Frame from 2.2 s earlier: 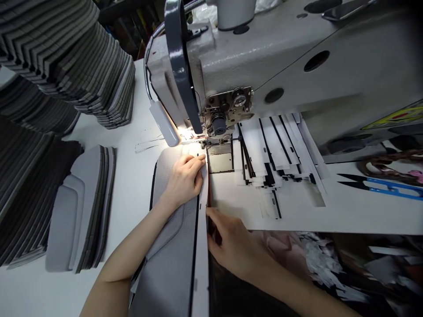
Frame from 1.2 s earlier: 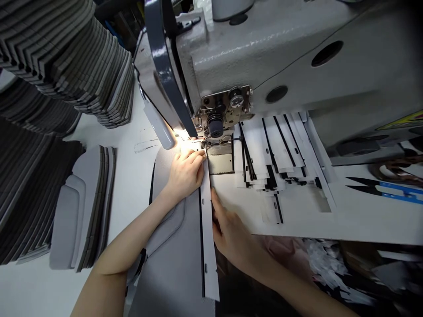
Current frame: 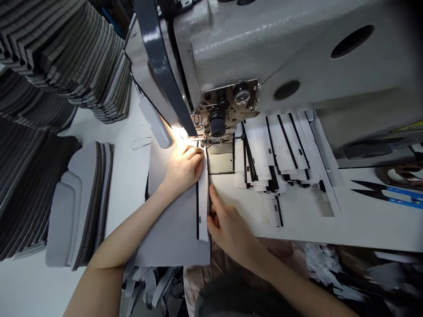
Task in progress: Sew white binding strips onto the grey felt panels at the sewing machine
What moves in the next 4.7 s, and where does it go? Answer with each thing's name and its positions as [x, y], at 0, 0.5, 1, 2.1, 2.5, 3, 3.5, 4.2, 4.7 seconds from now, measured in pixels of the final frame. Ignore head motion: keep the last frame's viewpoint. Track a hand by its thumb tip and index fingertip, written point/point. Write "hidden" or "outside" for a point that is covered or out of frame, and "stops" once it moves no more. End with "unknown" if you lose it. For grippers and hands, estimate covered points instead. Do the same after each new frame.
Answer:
large grey felt panel: [173, 216] [178, 209] [174, 205] [162, 165] [162, 161] [162, 159] [159, 159] [157, 152] [156, 151]
white binding strip with black edge: [203, 192] [205, 183] [204, 174] [204, 158] [203, 154] [202, 152] [203, 148] hidden hidden
left hand: [202, 157]/[205, 160] [203, 162]/[205, 165] [204, 161]/[203, 165] [204, 155]/[203, 158] [202, 166]/[203, 169] [196, 170]/[208, 168] [197, 158]/[205, 156] [194, 153]/[202, 154] [195, 147]/[199, 148]
right hand: [207, 214]/[208, 183] [210, 204]/[209, 178] [205, 202]/[214, 169] [205, 176]/[214, 144] [210, 172]/[213, 146] [216, 187]/[205, 180] [220, 178]/[204, 169] [215, 166]/[202, 153] [212, 169]/[201, 156]

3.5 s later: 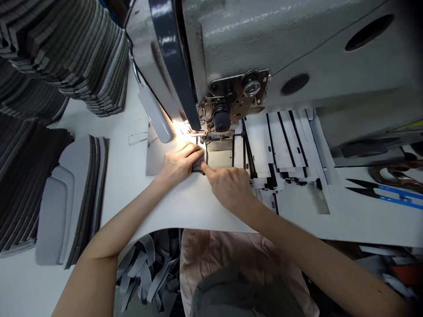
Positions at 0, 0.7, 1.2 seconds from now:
left hand: [196, 155]/[205, 153] [193, 150]/[201, 150] [194, 143]/[199, 145]
right hand: [219, 175]/[202, 165] [215, 162]/[201, 150] [212, 165]/[200, 153]

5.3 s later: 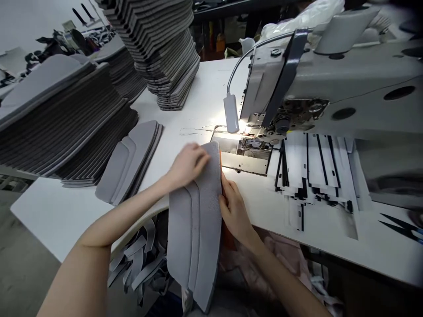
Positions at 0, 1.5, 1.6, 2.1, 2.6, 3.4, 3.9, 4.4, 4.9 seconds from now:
grey padded panel with black and orange back: [195, 225] [210, 202] [210, 203] [211, 206] [210, 208] [208, 212] [208, 209] [209, 210] [208, 203]
white binding strip with black edge: hidden hidden hidden hidden hidden [249, 225] [236, 217] [238, 213] [232, 205]
left hand: [211, 157]/[208, 163] [237, 147]/[232, 140] [237, 147]/[232, 142] [236, 159]/[246, 154] [235, 159]/[246, 155] [230, 154]/[235, 149] [240, 160]/[246, 159] stops
right hand: [223, 193]/[217, 171] [239, 184]/[236, 169] [238, 184]/[235, 168] [237, 184]/[234, 169] [311, 162]/[303, 169] [250, 166]/[242, 167] [245, 165]/[238, 169] [246, 163]/[238, 167] [238, 236]/[236, 239]

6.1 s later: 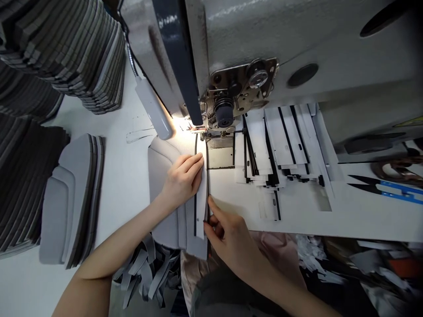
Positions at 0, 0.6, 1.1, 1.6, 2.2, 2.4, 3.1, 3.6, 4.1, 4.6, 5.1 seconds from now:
grey padded panel with black and orange back: [175, 207] [168, 174] [167, 164] [166, 156] [169, 151] [168, 152] [169, 148] [170, 139] [177, 133] [176, 130] [179, 129]
white binding strip with black edge: [201, 189] [202, 176] [202, 166] [202, 157] [201, 148] [202, 149] [202, 147] [201, 146] hidden hidden hidden
left hand: [200, 170]/[209, 161] [199, 167]/[208, 162] [200, 166]/[209, 160] [201, 157]/[207, 155] [200, 170]/[206, 168] [200, 172]/[207, 169] [193, 163]/[207, 160] [196, 150]/[205, 148] [196, 146]/[200, 148] [193, 139]/[198, 145] [190, 143]/[196, 148]
right hand: [207, 223]/[203, 196] [205, 217]/[203, 190] [207, 199]/[202, 178] [206, 185]/[204, 164] [209, 179]/[205, 183] [212, 176]/[209, 184] [215, 173]/[214, 181] [220, 162]/[213, 168] [222, 155]/[205, 148] [217, 158]/[212, 160] [239, 145]/[232, 145]

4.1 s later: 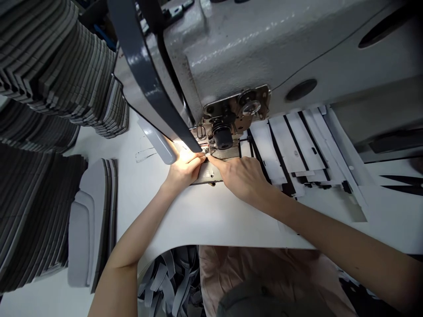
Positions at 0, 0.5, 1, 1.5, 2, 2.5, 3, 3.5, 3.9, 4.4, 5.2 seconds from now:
grey padded panel with black and orange back: [182, 150] [180, 147] [184, 146] [154, 143] hidden [162, 269] hidden hidden hidden hidden hidden
large grey felt panel: hidden hidden hidden outside outside outside [195, 292] [186, 267] [189, 251] [188, 256] [186, 254]
left hand: [202, 160]/[206, 161] [198, 153]/[203, 159] [195, 158]/[202, 161] [168, 170]/[174, 163] outside outside [175, 183]/[178, 170] [200, 168]/[194, 166] [202, 156]/[195, 153] [200, 172]/[210, 173] [199, 173]/[211, 164]
right hand: [230, 166]/[211, 160] [225, 170]/[220, 171] [246, 156]/[238, 155] [220, 195]/[212, 179] unknown

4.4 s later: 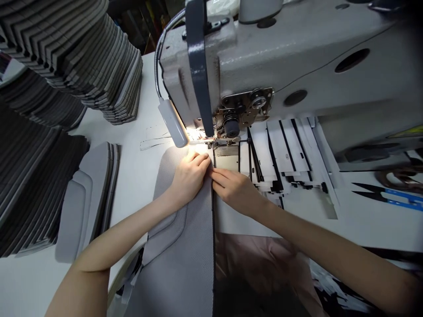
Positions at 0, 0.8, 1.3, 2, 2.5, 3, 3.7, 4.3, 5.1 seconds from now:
large grey felt panel: [182, 238] [179, 238] [176, 246] [175, 244] [178, 236] [177, 223] [180, 212] [181, 202] [174, 177]
white binding strip with black edge: hidden hidden [212, 244] [209, 236] [214, 221] [212, 206] [211, 190] [212, 180] [212, 170]
left hand: [203, 163]/[211, 166] [201, 164]/[213, 158] [199, 163]/[211, 162] [209, 171]/[214, 170] [211, 162]/[214, 162] [211, 161]/[213, 164] [211, 158]/[213, 162] [212, 157]/[212, 162] [211, 160]/[212, 164]
right hand: [216, 180]/[212, 184] [264, 145]/[260, 150] [205, 264]/[222, 272] [216, 230]/[212, 228] [217, 218]/[214, 187] [219, 203]/[213, 179] [217, 213]/[216, 182] [211, 213]/[216, 182] [210, 192]/[219, 163]

